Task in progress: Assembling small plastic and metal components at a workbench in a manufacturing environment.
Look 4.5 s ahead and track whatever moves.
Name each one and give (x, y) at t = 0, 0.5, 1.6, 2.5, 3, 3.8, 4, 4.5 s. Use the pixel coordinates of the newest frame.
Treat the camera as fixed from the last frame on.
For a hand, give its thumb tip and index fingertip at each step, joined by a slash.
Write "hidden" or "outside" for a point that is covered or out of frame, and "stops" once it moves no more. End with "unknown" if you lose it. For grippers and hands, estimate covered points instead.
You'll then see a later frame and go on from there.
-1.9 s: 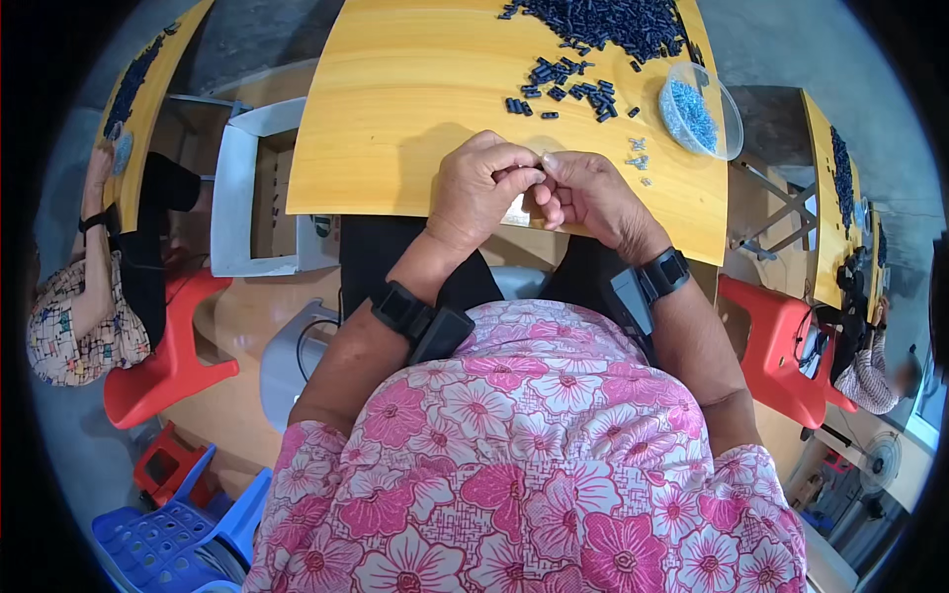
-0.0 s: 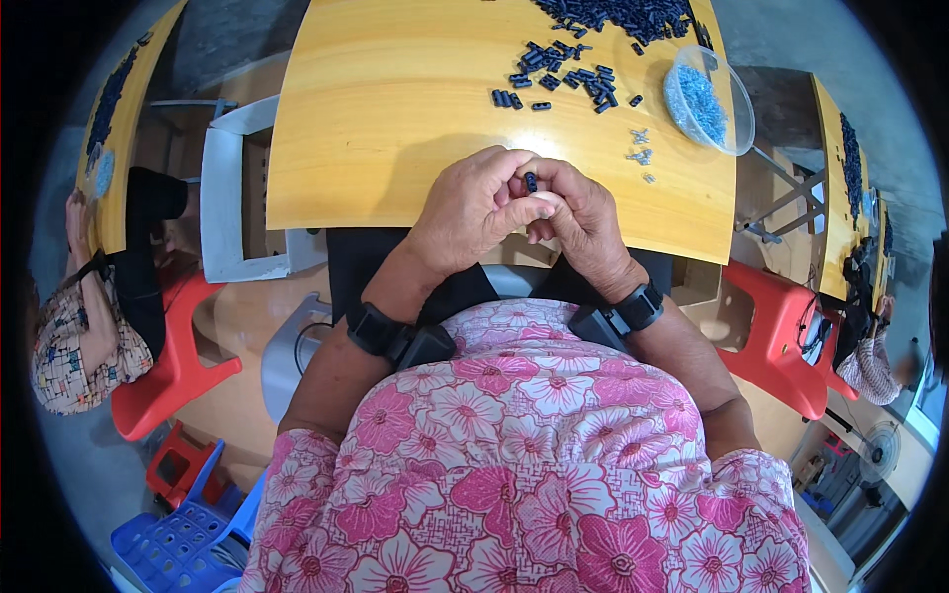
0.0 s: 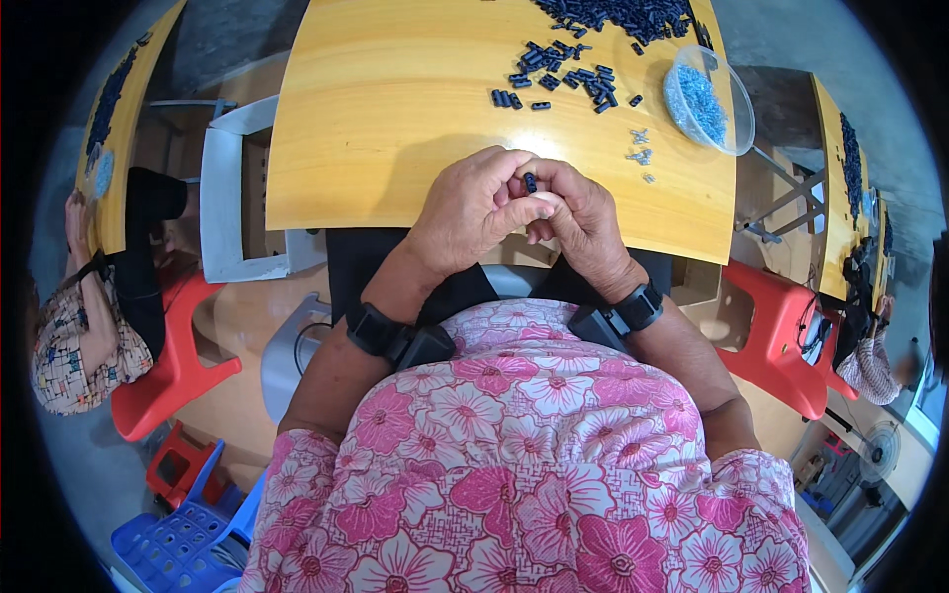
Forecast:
dark blue plastic connector assembly: (531, 182) (529, 183) (753, 211) hidden hidden hidden hidden hidden
dark blue plastic shell: (541, 105) (541, 105) (541, 105) (541, 105) (542, 112) (546, 160) (535, 164) (537, 169)
left hand: (545, 206)/(539, 167) (544, 204)/(538, 166) (507, 158)/(508, 122) (514, 181)/(520, 178) (525, 185)/(529, 180) (523, 172)/(523, 162) stops
right hand: (537, 193)/(520, 177) (531, 191)/(518, 180) (741, 218)/(749, 200) (629, 175)/(626, 157) (547, 119)/(547, 112) (551, 168)/(547, 140) (542, 172)/(536, 146) (538, 176)/(527, 163)

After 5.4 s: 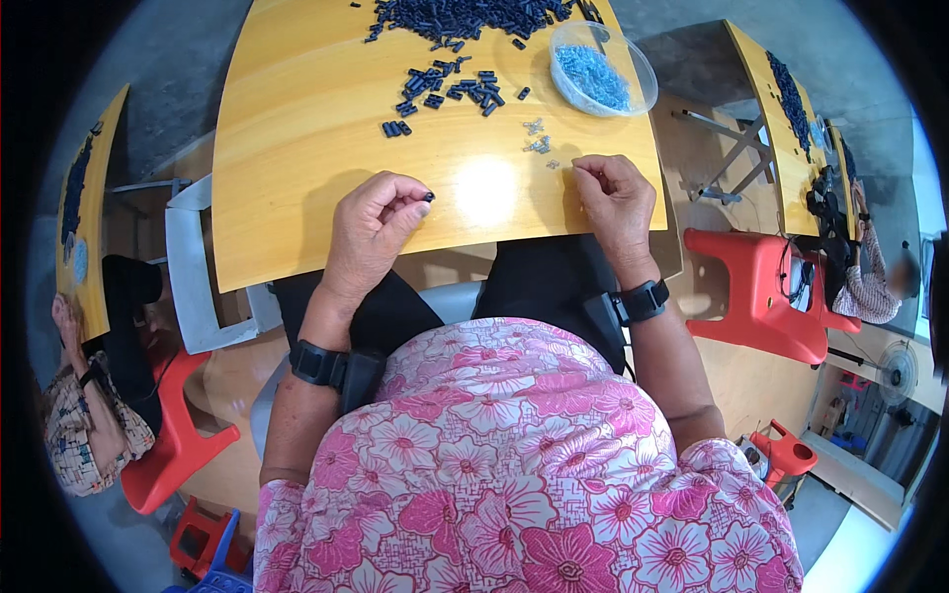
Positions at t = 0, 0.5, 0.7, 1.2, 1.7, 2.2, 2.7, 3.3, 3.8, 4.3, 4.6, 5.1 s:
dark blue plastic shell: (429, 197) (428, 197) (429, 196) (429, 197) (433, 194) (432, 190) (416, 174) (415, 174) (420, 175) stops
tiny translucent blue insert: (553, 165) (554, 165) (554, 165) (554, 167) (508, 159) (440, 183) (447, 154) (447, 154) hidden hidden hidden hidden
left hand: (424, 205)/(420, 201) (424, 208)/(420, 201) (425, 207)/(420, 200) (426, 206)/(421, 199) (426, 205)/(425, 199) (430, 200)/(425, 199) (416, 183)/(413, 183) (417, 182)/(414, 182) (420, 184)/(416, 184) stops
right hand: (577, 176)/(576, 170) (563, 170)/(565, 163) (563, 169)/(565, 162) (565, 169)/(567, 164) (522, 168)/(522, 158) (452, 188)/(445, 178) (484, 162)/(481, 150) (460, 152)/(463, 154) (460, 155)/(468, 155) (459, 153)/(459, 150) (460, 152)/(462, 152) (461, 152)/(467, 145)

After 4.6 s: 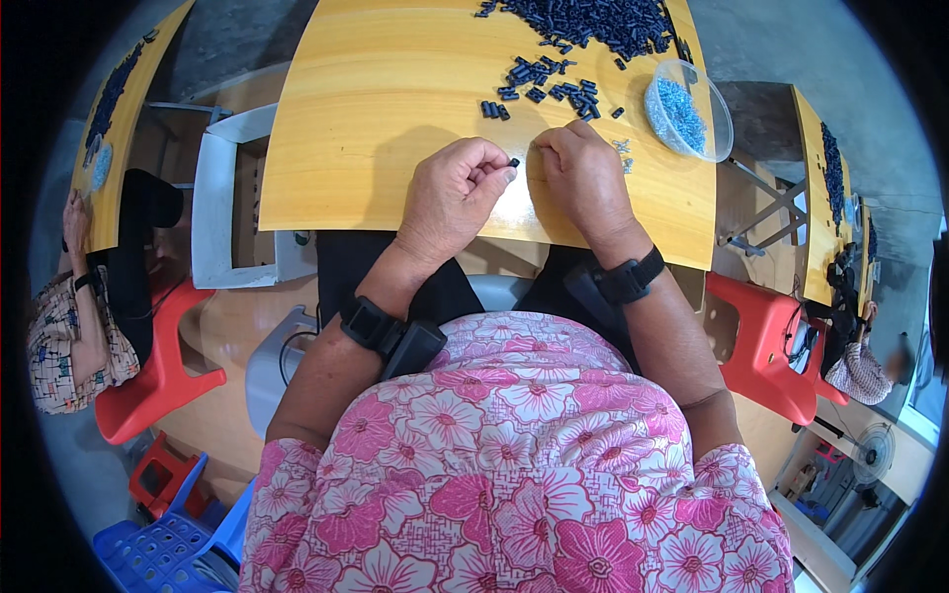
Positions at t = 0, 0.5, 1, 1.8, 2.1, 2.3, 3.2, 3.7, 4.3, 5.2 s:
right hand: (545, 150)/(546, 151) (542, 149)/(549, 145) (549, 144)/(547, 141) (539, 158)/(540, 150) (535, 163)/(536, 153) (534, 167)/(534, 154) (527, 180)/(516, 163) (525, 168)/(520, 155) (527, 181)/(518, 162) (528, 197)/(508, 164)

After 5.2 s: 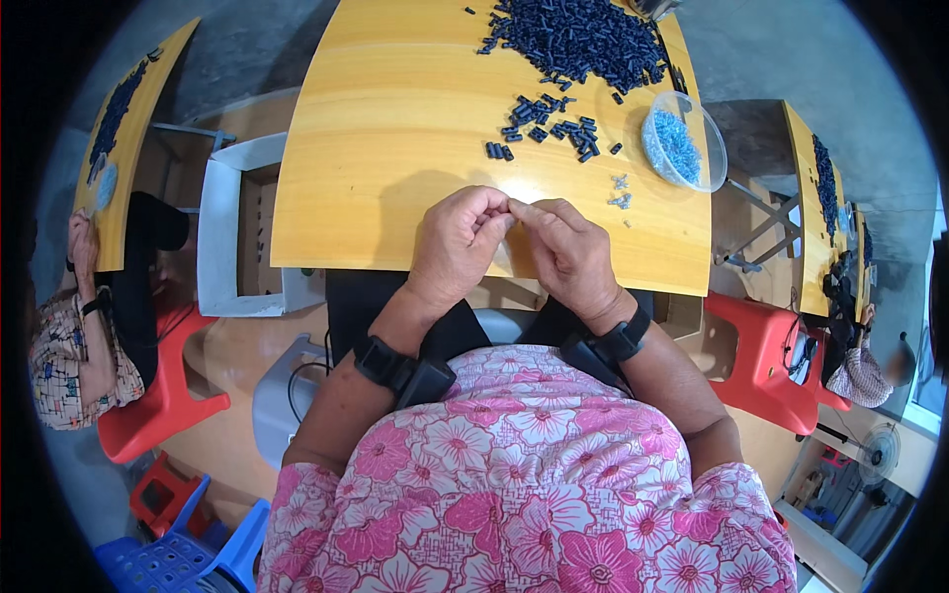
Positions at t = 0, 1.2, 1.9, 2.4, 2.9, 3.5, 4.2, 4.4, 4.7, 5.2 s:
right hand: (532, 235)/(513, 204) (558, 120)/(551, 119) (525, 110)/(533, 115) (535, 107)/(534, 107) (532, 116)/(524, 117) (526, 122)/(525, 120) (529, 201)/(526, 195) (526, 202)/(518, 194) (535, 194)/(521, 185) (540, 197)/(527, 188)

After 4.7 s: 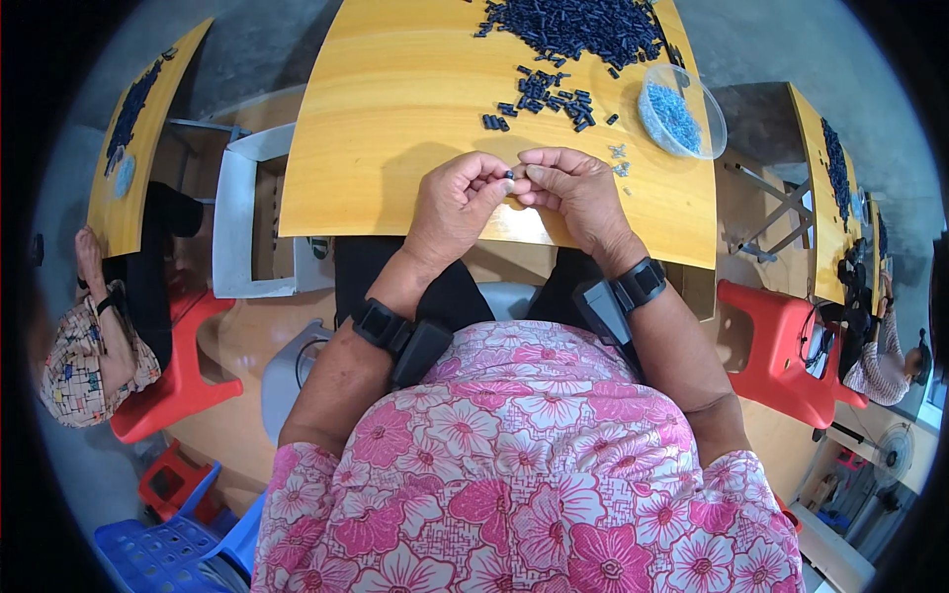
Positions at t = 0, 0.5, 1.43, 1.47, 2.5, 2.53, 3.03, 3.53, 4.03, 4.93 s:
right hand: (533, 166)/(520, 159) (538, 169)/(525, 161) (536, 174)/(527, 165) (535, 175)/(527, 165) (527, 177)/(520, 171) (527, 177)/(519, 170) (528, 176)/(520, 166) (532, 170)/(517, 165) (526, 170)/(515, 165) (526, 155)/(516, 183)

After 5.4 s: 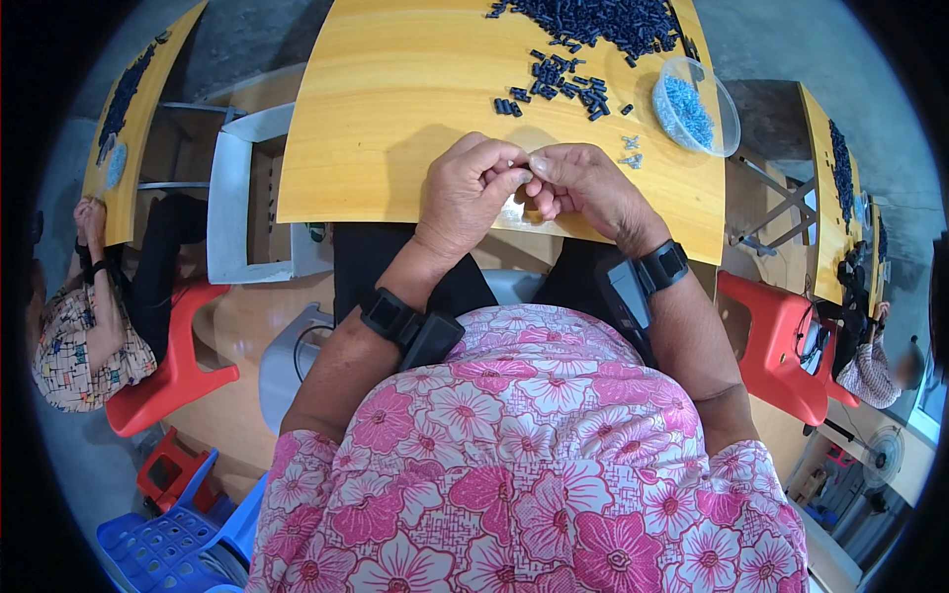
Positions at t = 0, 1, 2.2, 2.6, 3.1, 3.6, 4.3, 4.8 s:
dark blue plastic shell: (525, 166) (528, 182) (524, 182) (524, 182) (524, 183) (526, 179) (549, 161) (607, 182)
dark blue plastic shell: (526, 165) (530, 180) (525, 181) (526, 181) (526, 181) (528, 178) (551, 161) (609, 180)
left hand: (520, 175)/(521, 161) (541, 206)/(533, 162) (542, 210)/(536, 160) (538, 206)/(536, 160) (542, 206)/(533, 160) (540, 199)/(535, 160) (510, 168)/(521, 124) (505, 172)/(514, 124)
right hand: (534, 158)/(520, 177) (529, 189)/(521, 182) (527, 188)/(517, 184) (529, 190)/(519, 182) (527, 193)/(519, 178) (529, 184)/(519, 178) (556, 160)/(542, 163) (625, 175)/(600, 179)

